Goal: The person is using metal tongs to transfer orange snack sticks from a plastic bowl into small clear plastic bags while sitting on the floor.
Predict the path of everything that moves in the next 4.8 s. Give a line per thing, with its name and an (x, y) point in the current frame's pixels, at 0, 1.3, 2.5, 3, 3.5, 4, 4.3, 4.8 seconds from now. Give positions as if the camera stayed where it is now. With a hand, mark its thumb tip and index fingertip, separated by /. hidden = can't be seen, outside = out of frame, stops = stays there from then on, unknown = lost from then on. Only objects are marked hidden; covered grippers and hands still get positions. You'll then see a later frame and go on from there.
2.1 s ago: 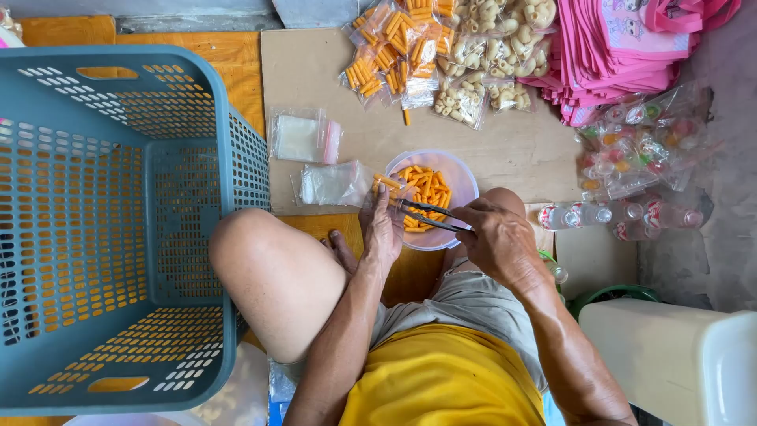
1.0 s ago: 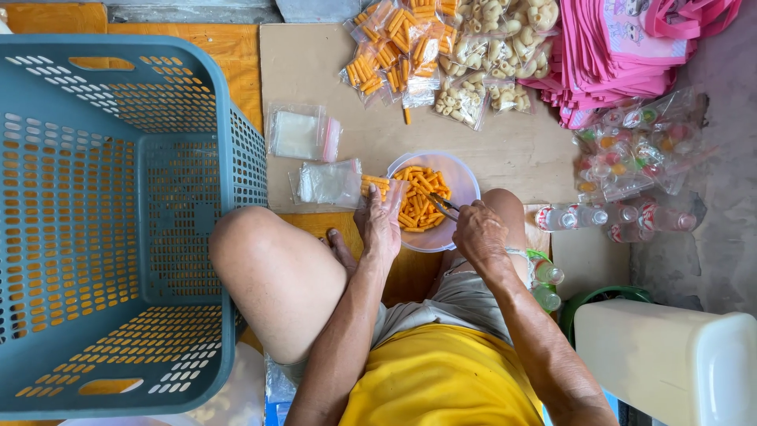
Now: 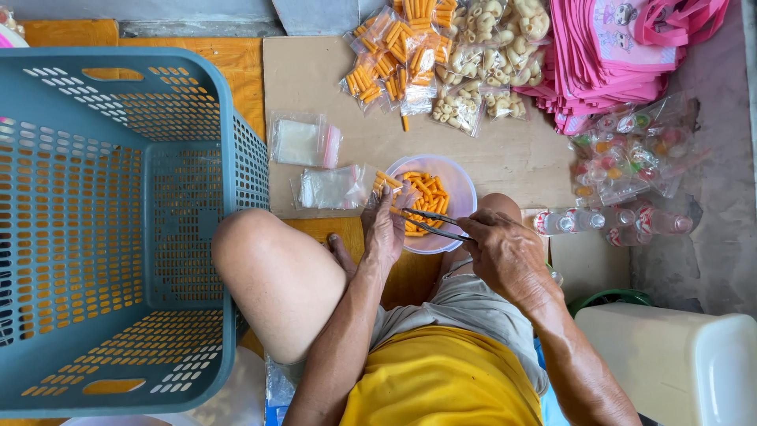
metal tongs: (435, 224) (418, 213) (455, 238) (434, 236) (432, 232) (451, 220) (431, 215) (419, 212)
small clear bag of orange snack sticks: (389, 188) (363, 192) (371, 189) (382, 183) (376, 182) (365, 186) stops
left hand: (388, 184)/(393, 176) (361, 188)/(367, 180) (362, 185)/(367, 177) (380, 184)/(387, 174) (381, 182)/(385, 171) (358, 181)/(365, 173) (358, 185)/(363, 178) (359, 186)/(360, 181)
right hand: (465, 246)/(457, 227) (432, 230)/(433, 221) (478, 266)/(480, 244) (449, 259)/(448, 238) (445, 253)/(442, 231) (466, 243)/(466, 222) (448, 234)/(444, 219) (436, 234)/(433, 222)

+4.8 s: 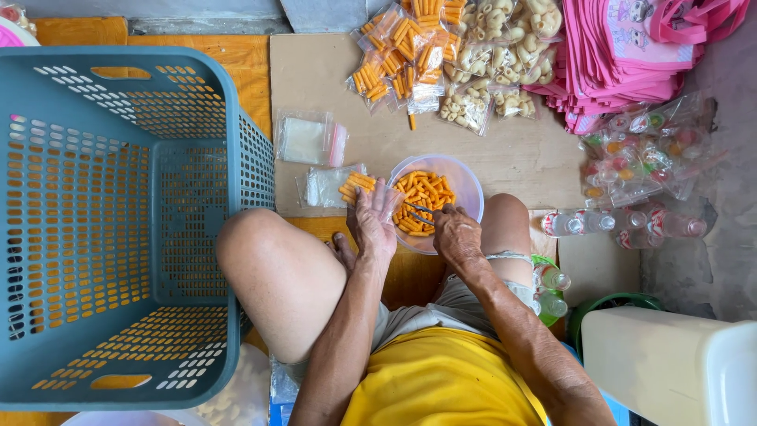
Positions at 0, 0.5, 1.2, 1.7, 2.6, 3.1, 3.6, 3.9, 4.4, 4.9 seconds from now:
metal tongs: (423, 214) (450, 228) (439, 227) (439, 232) (429, 230) (426, 229) (426, 221) (433, 224) (442, 235) (483, 217)
small clear bag of orange snack sticks: (365, 191) (372, 190) (377, 186) (376, 185) (381, 182) (382, 183) (385, 182) (382, 194) (383, 195) (384, 201)
left hand: (364, 188)/(365, 183) (372, 188)/(373, 184) (384, 186)/(380, 175) (370, 185)/(376, 175) (375, 185)/(382, 171) (379, 186)/(382, 174) (382, 183)/(387, 174) (361, 184)/(372, 176) (367, 182)/(374, 174) (369, 186)/(369, 183)
right hand: (441, 236)/(438, 225) (486, 253)/(475, 237) (461, 254)/(459, 230) (452, 256)/(453, 236) (447, 255)/(449, 236) (441, 258)/(444, 239) (441, 247)/(443, 229) (449, 251)/(448, 232) (456, 259)/(457, 234) (496, 248)/(505, 226)

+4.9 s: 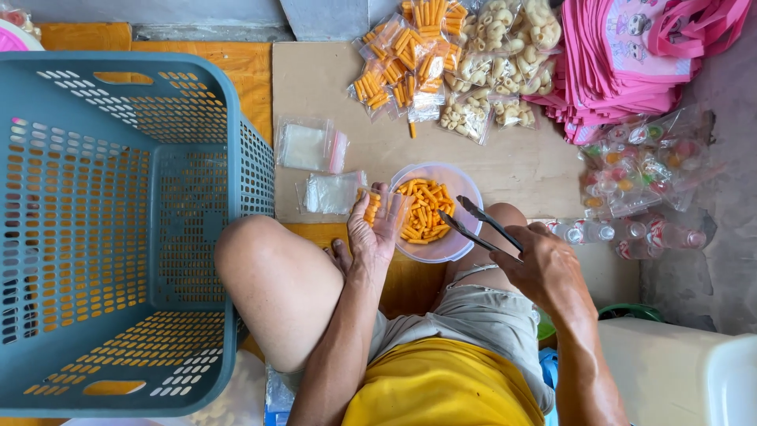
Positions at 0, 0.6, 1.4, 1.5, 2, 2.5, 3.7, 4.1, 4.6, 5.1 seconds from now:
metal tongs: (483, 227) (439, 230) (455, 242) (445, 239) (438, 233) (448, 218) (442, 207) (446, 209) (454, 240) (427, 244)
left hand: (368, 194)/(368, 191) (369, 194)/(368, 194) (395, 201)/(390, 200) (396, 200)/(393, 199) (389, 197)/(389, 194) (373, 195)/(372, 195) (375, 198)/(373, 197) (379, 197)/(379, 196) (384, 200)/(383, 198) (392, 202)/(393, 201)
right hand: (495, 259)/(504, 236) (446, 251)/(457, 244) (500, 254)/(484, 254) (487, 247)/(472, 247) (466, 255)/(460, 242) (457, 231)/(470, 232) (459, 219)/(461, 218) (475, 220)/(470, 223) (495, 259)/(489, 259) (465, 260)/(458, 260)

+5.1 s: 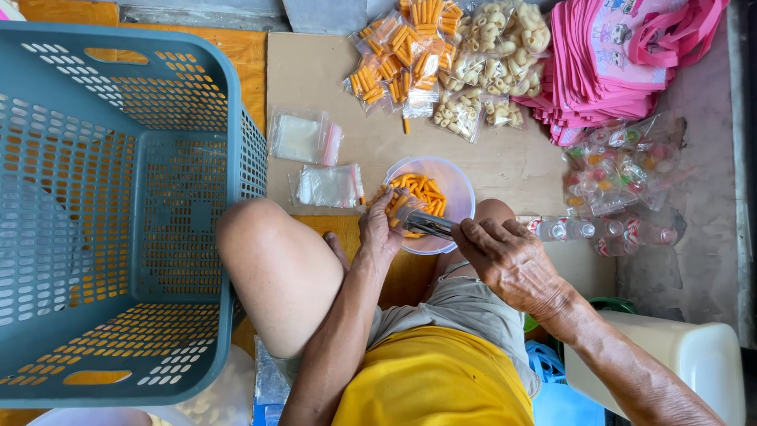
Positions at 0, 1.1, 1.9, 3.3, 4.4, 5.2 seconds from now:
metal tongs: (433, 225) (415, 220) (450, 227) (426, 193) (435, 217) (457, 210)
small clear bag of orange snack sticks: (392, 206) (377, 198) (400, 205) (377, 198) stops
left hand: (392, 189)/(392, 189) (366, 183)/(366, 186) (400, 186)/(400, 186) (370, 183)/(373, 184) (381, 180)/(387, 180) (375, 180)/(376, 178)
right hand: (469, 240)/(462, 240) (429, 236)/(430, 227) (489, 243)/(482, 239) (451, 203)/(449, 208) (467, 233)/(461, 224) (467, 233)/(478, 209)

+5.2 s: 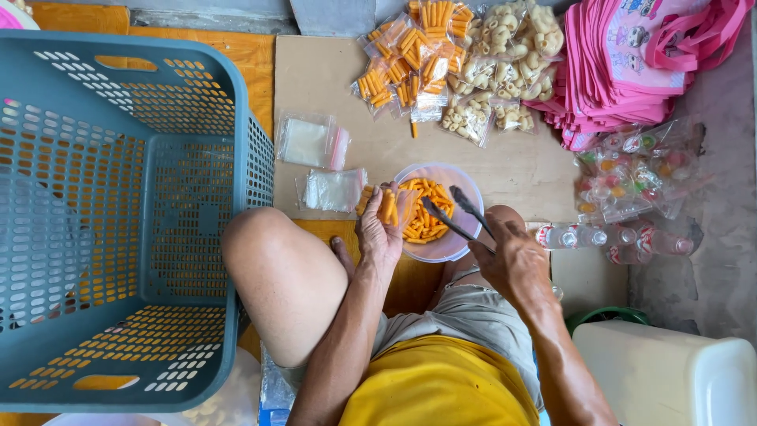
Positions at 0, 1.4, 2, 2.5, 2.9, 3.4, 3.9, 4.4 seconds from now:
metal tongs: (464, 219) (447, 245) (463, 225) (459, 208) stops
small clear bag of orange snack sticks: (386, 205) (392, 203) (385, 203) (389, 203) (408, 204) (453, 256) (452, 255) (454, 248)
left hand: (380, 189)/(381, 186) (400, 195)/(394, 183) (382, 190)/(381, 184) (394, 193)/(388, 185) (383, 194)/(381, 182) (466, 237)/(465, 228) (457, 233)/(448, 213) (459, 233)/(449, 211)
right hand: (474, 245)/(486, 220) (477, 268)/(469, 253) (486, 252)/(485, 236) (422, 226)/(437, 213) (422, 217)/(425, 221) (469, 245)/(476, 221) (478, 236)/(488, 227) (478, 232)/(487, 226)

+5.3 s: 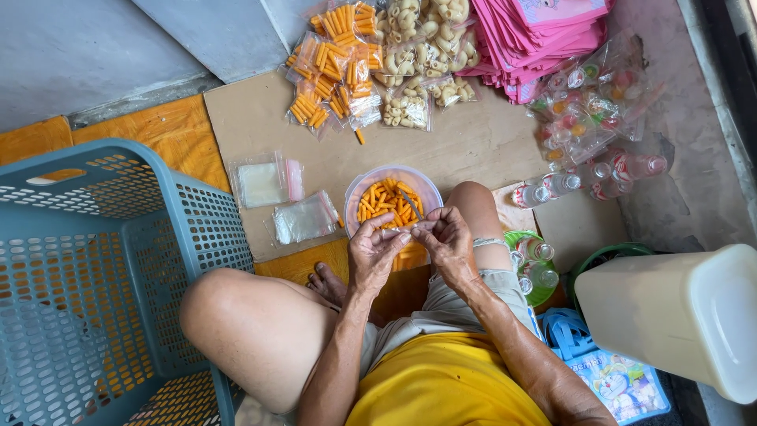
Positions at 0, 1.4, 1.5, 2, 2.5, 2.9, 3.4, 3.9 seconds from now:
metal tongs: (410, 204) (410, 204) (410, 204) (410, 204) (410, 204) (410, 204) (410, 204) (373, 209)
small clear bag of orange snack sticks: (409, 248) (413, 252) (411, 252) (411, 268) (394, 284) (332, 36) (311, 15) (311, 15)
left hand: (410, 237)/(396, 215) (389, 237)/(382, 223) (386, 236)/(383, 226) (409, 249)/(403, 228) (388, 231)/(360, 221) (359, 235)/(340, 218) (169, 261)/(161, 232) (329, 207)/(317, 210)
right hand: (414, 231)/(427, 218) (434, 229)/(445, 226) (434, 229)/(444, 225) (403, 250)/(407, 244) (395, 265)/(393, 274) (368, 154)/(374, 135) (412, 243)/(406, 220) (403, 248)/(404, 221)

